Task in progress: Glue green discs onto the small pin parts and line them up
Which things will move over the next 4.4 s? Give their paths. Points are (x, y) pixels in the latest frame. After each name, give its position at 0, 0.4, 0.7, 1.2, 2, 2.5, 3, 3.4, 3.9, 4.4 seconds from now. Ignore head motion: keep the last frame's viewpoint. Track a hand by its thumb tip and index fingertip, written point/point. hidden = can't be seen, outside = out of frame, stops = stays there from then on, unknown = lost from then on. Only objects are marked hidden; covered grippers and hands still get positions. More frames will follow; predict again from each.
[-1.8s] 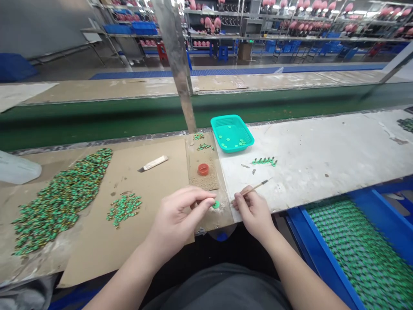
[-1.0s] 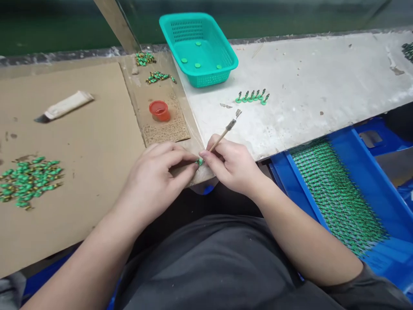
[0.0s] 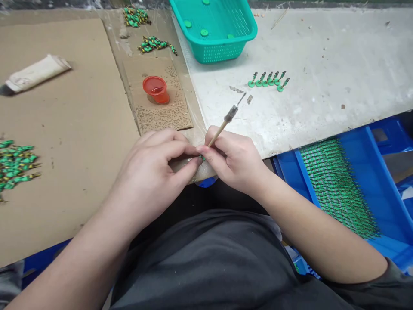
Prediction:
wooden glue applicator stick: (222, 127) (263, 116) (272, 116) (265, 123) (302, 149) (312, 150) (300, 147) (295, 154) (288, 146) (289, 146)
green pin with disc attached: (201, 158) (197, 157) (200, 152) (217, 185) (278, 79) hidden hidden hidden hidden hidden
teal plastic basket: (214, 23) (214, 23) (214, 23) (214, 23) (214, 23) (214, 23) (214, 23) (199, 12) (206, 11) outside
bunch of green discs: (205, 28) (205, 28) (205, 28) (205, 28) (205, 28) (205, 28) (202, 30) (200, 32) (207, 61) hidden
left hand: (198, 156)/(199, 160) (191, 158)/(201, 152) (198, 156)/(197, 153) unknown
right hand: (199, 146)/(205, 161) (226, 128)/(231, 143) (240, 121)/(240, 139) (239, 128)/(238, 146) (289, 148)/(283, 162) (297, 151)/(291, 162) (289, 155)/(277, 168) (285, 160)/(271, 172) (280, 151)/(266, 166) (279, 150)/(270, 166)

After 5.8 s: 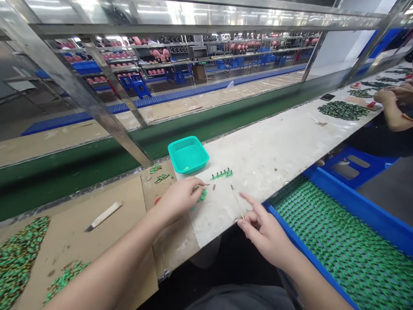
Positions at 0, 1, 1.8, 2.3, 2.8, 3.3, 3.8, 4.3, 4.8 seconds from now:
wooden glue applicator stick: (239, 205) (229, 211) (221, 200) (222, 197) (212, 198) (234, 199) (216, 217) (199, 201) (176, 185)
green disc: hidden hidden hidden hidden hidden hidden (185, 235) (180, 243) (180, 243)
left hand: (203, 188)/(202, 187) (192, 201)/(193, 205) (197, 202)/(199, 198) (195, 201)/(197, 207) (196, 195)/(196, 203) (189, 214)/(192, 217) (178, 240)/(180, 245) (164, 259)/(170, 247) (156, 272)/(160, 255)
right hand: (239, 219)/(234, 198) (219, 208)/(218, 212) (216, 204)/(213, 205) (215, 200)/(213, 201) (208, 201)/(204, 203) (229, 198)/(219, 197) (209, 217)/(202, 217) (189, 199)/(188, 204) (161, 192)/(162, 192)

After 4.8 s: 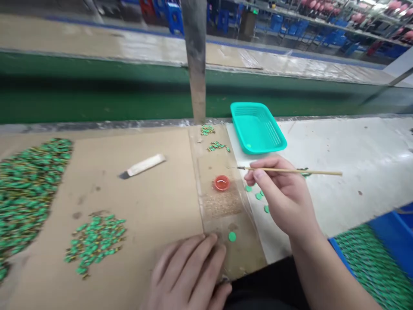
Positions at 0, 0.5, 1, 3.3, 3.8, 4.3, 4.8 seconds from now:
wooden glue applicator stick: (290, 171) (295, 200) (303, 208) (252, 168) (291, 237) (285, 249) (283, 247)
left hand: (218, 271)/(221, 247) (208, 282)/(201, 227) (202, 261)/(202, 228) unknown
right hand: (251, 169)/(250, 168) (259, 196)/(255, 198) (268, 203)/(265, 203) (220, 175)/(228, 186) (246, 223)/(245, 228) (241, 228)/(238, 235) (239, 228)/(237, 235)

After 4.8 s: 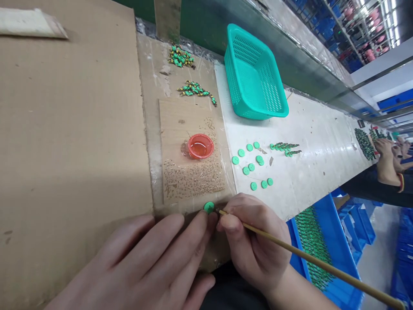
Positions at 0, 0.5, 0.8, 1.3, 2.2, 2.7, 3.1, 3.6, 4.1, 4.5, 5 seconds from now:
wooden glue applicator stick: (302, 255) (353, 160) (250, 114) (250, 113) (295, 224) (291, 223) (318, 209) (240, 239) (246, 260) (265, 278) (277, 285)
left hand: (214, 271)/(214, 231) (208, 264)/(216, 223) (210, 259)/(213, 223) (210, 262)/(211, 225) (209, 269)/(214, 232) (208, 270)/(214, 231) (204, 268)/(217, 226) (181, 278)/(210, 271) unknown
right hand: (226, 221)/(222, 231) (241, 158)/(246, 175) (199, 126)/(208, 152) (202, 123)/(209, 149) (229, 212)/(232, 231) (225, 212)/(229, 230) (264, 205)/(259, 219) (222, 216)/(214, 223) (223, 233)/(221, 240) (236, 254)/(237, 257) (248, 258)/(244, 258)

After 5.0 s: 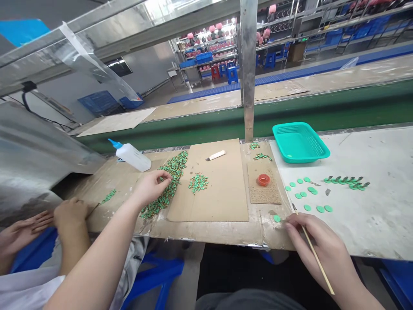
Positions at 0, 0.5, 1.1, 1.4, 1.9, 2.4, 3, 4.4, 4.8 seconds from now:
wooden glue applicator stick: (312, 248) (304, 254) (336, 271) (316, 230) (321, 205) (322, 208) (325, 211) (305, 193) (295, 186)
green and brass pin: (173, 178) (233, 204) (288, 248) (271, 206) (279, 208) (279, 209) (282, 211) stops
left hand: (175, 179)/(171, 176) (229, 204)/(228, 196) (278, 253)/(277, 250) (269, 207)/(269, 208) (274, 207)/(278, 209) (275, 208)/(279, 209) (279, 211)/(282, 212) stops
right hand: (289, 224)/(288, 227) (269, 223)/(266, 226) (298, 237)/(293, 255) (320, 225)/(304, 203) (314, 211)/(315, 199) (309, 214)/(308, 218) (311, 217)/(309, 221) (281, 205)/(289, 216) (280, 204)/(284, 213)

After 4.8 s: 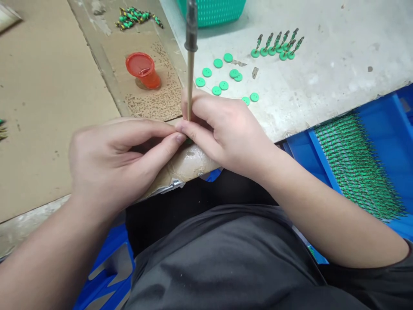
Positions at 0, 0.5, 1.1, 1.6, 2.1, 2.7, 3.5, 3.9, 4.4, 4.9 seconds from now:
wooden glue applicator stick: (190, 65) (231, 95) (218, 104) (215, 98) (252, 128) (254, 130) (228, 120) (222, 125) (259, 102) (298, 109)
green disc: (189, 138) (190, 138) (186, 141) (189, 140) (161, 153) (186, 149) (199, 150) (197, 152) (201, 150) (200, 148)
green and brass pin: (187, 136) (186, 136) (184, 137) (182, 138) (112, 127) hidden (199, 147) (197, 148) (195, 149) (199, 143)
right hand: (174, 122)/(186, 136) (187, 125)/(200, 144) (176, 134)/(180, 143) (182, 120)/(196, 139) (217, 140)/(223, 157) (224, 137)/(226, 156) (201, 135)/(213, 152) (195, 137)/(206, 154) (217, 123)/(227, 142) (251, 126)/(256, 139)

